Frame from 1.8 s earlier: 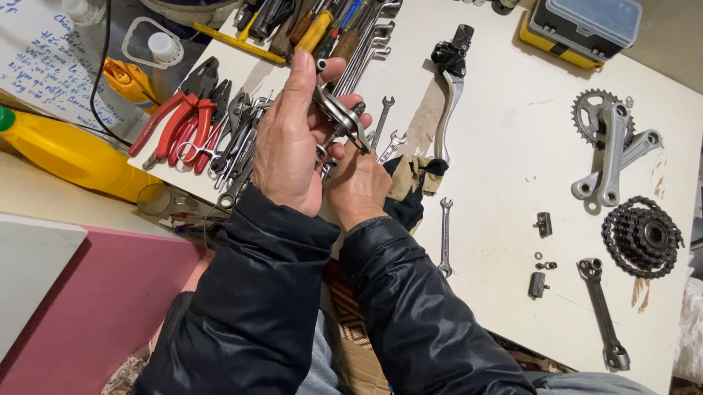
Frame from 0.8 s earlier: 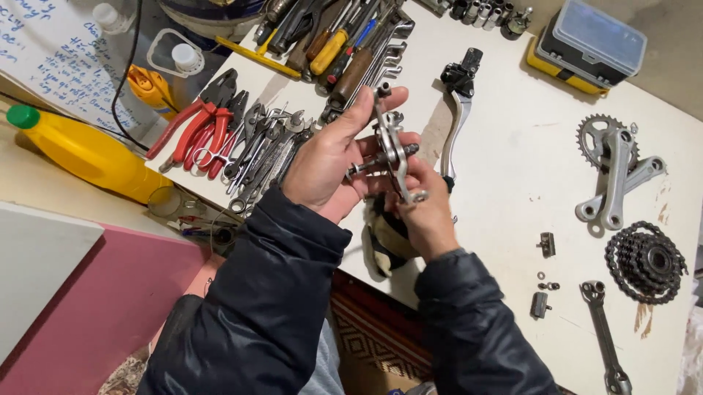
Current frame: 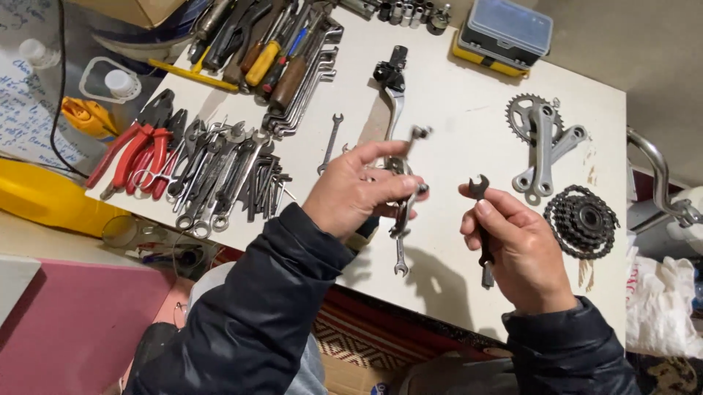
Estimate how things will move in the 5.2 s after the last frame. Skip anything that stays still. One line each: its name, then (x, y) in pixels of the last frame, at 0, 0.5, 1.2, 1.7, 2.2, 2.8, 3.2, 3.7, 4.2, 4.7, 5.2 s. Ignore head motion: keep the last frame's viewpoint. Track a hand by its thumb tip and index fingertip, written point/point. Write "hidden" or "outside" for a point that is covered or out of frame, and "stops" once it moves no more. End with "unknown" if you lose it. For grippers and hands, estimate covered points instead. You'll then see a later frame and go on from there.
silver bicycle brake caliper: (404, 184) (439, 209) (445, 204) (433, 209) (433, 216) (428, 232) (433, 217) (431, 214) (433, 216) (441, 218) (434, 234)
dark open-end wrench: (483, 230) (493, 223) (490, 208) (474, 208) (476, 212) (496, 218) (508, 216) (482, 216) (476, 233) (477, 240) (497, 218)
left hand: (410, 185)/(406, 150) (454, 208)/(454, 179) (464, 225)/(459, 178) (449, 195)/(447, 191) (447, 199)/(450, 196) (443, 205)/(450, 201) (451, 207)/(450, 198) (448, 201)/(451, 192) (454, 201)/(451, 190) (464, 209)/(457, 195) (452, 213)/(458, 207)
right hand: (484, 205)/(464, 192) (488, 201)/(487, 169) (489, 202)/(488, 174) (476, 204)/(469, 184) (479, 207)/(478, 184) (495, 220)/(487, 197) (484, 203)/(478, 210) (491, 208)/(470, 207) (479, 212)/(461, 215) (485, 211)/(467, 217) (500, 222)/(488, 230)

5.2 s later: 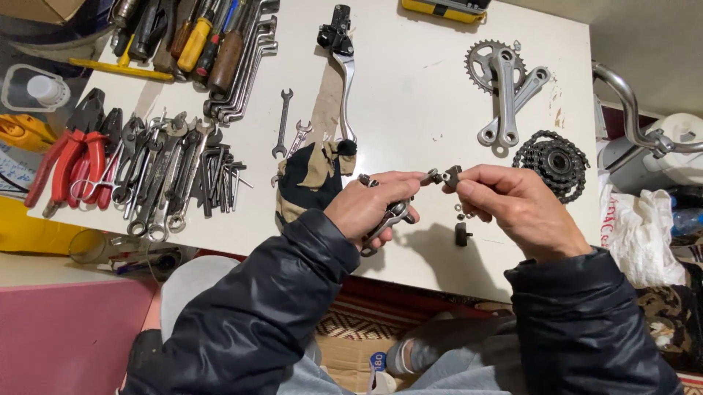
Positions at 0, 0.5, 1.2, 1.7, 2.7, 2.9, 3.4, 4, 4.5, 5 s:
silver bicycle brake caliper: (395, 208) (394, 192) (396, 193) (393, 191) (393, 196) (392, 198) (396, 207) (394, 191) (397, 192) (402, 194)
dark open-end wrench: (458, 182) (461, 185) (456, 183) (449, 190) (442, 209) (444, 210) (467, 183) (456, 196) (449, 195) (473, 189)
right hand: (461, 187)/(450, 196) (438, 174)/(440, 190) (444, 181)/(441, 193) (438, 189)/(439, 180) (443, 179)/(431, 180) (442, 181)/(433, 185) (448, 200)/(450, 192) (436, 189)/(438, 191) (445, 201)/(441, 190) (447, 191)/(437, 217)

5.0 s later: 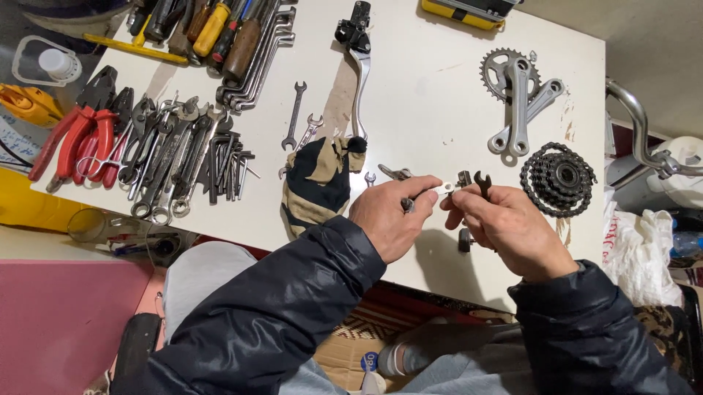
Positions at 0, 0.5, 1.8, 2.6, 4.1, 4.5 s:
dark open-end wrench: (485, 194) (474, 200) (484, 205) (474, 208) (481, 204) (486, 203)
left hand: (428, 192)/(433, 179) (431, 199)/(434, 183) (426, 206)/(432, 194) stops
right hand: (460, 194)/(447, 220) (456, 205)/(444, 223) (454, 206)/(449, 229) (453, 207)/(442, 231) (454, 208)/(449, 216) (461, 201)/(447, 216)

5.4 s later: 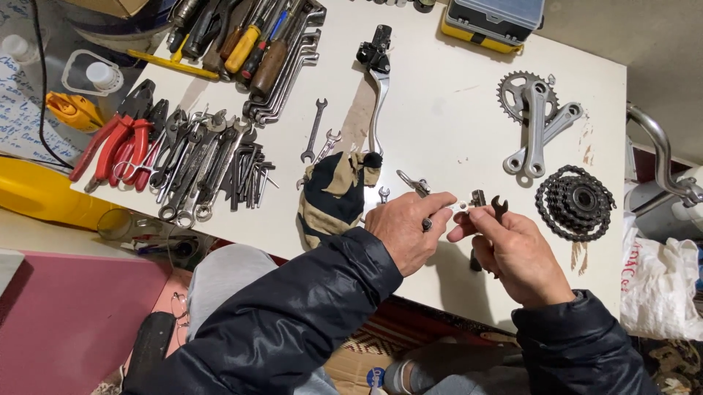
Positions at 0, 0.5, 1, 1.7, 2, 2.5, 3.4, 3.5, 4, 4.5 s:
silver bicycle brake caliper: (425, 202) (425, 201) (426, 203) (424, 207) (424, 210) (428, 216) (443, 219) stops
dark open-end wrench: (498, 223) (497, 225) (503, 216) (491, 222) (499, 226) (499, 216) (499, 228) (501, 229) (515, 226) (506, 225)
small metal adjuster bolt: hidden hidden (469, 211) (464, 207) (464, 205) (470, 206) (482, 211) stops
left hand: (443, 212)/(447, 196) (444, 211)/(447, 197) (442, 205)/(447, 193) (449, 210)/(446, 193) (446, 217)/(444, 199) (442, 240)/(450, 200) (459, 247)/(456, 204) stops
right hand: (475, 211)/(461, 221) (479, 206)/(459, 222) (465, 220)/(473, 211) (468, 215)/(473, 209) (476, 210)/(472, 217) (477, 216)/(471, 214) (488, 218)/(490, 211) (491, 216)/(492, 207) (492, 217)/(492, 211) (487, 219)/(485, 210)

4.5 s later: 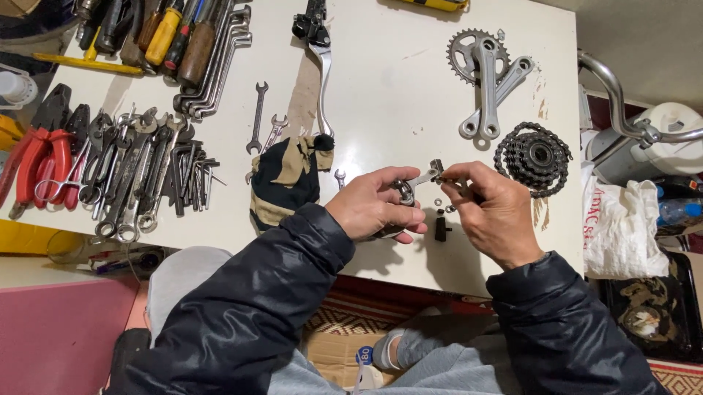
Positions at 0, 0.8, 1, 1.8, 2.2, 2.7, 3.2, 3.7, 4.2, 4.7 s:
silver bicycle brake caliper: (404, 192) (403, 193) (403, 192) (398, 184) (403, 176) (408, 178) (397, 174) (422, 181) (376, 171) (374, 173)
dark open-end wrench: (466, 191) (473, 187) (480, 182) (468, 179) (466, 179) (451, 181) (443, 195) (488, 203) (460, 203) (433, 210)
left hand: (421, 217)/(415, 175) (419, 217)/(412, 175) (419, 215)/(411, 173) (413, 204)/(403, 160) (402, 205)/(400, 139) (405, 205)/(402, 127) (400, 202)/(418, 148) (420, 226)/(399, 206) (394, 161)/(396, 164) (386, 167)/(394, 173)
right hand: (447, 187)/(444, 178) (447, 187)/(446, 174) (447, 183)/(448, 172) (456, 190)/(457, 184) (437, 166)/(428, 182) (430, 167)/(424, 185) (412, 206)/(409, 200) (455, 198)/(439, 192) (470, 154)/(428, 156) (430, 179)/(410, 158)

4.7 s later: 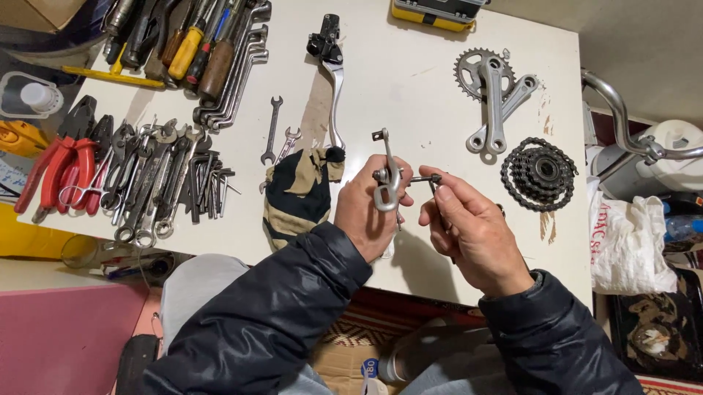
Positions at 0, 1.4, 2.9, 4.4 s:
silver bicycle brake caliper: (388, 181) (387, 184) (300, 144) (340, 156)
dark open-end wrench: (445, 217) (447, 217) (382, 217) (411, 200)
left hand: (400, 175)/(407, 181) (404, 168)/(411, 190) (300, 124)/(315, 133) (339, 130)/(352, 143)
right hand: (442, 188)/(423, 167) (447, 190)/(432, 168) (372, 203)/(379, 191) (407, 193)/(402, 173)

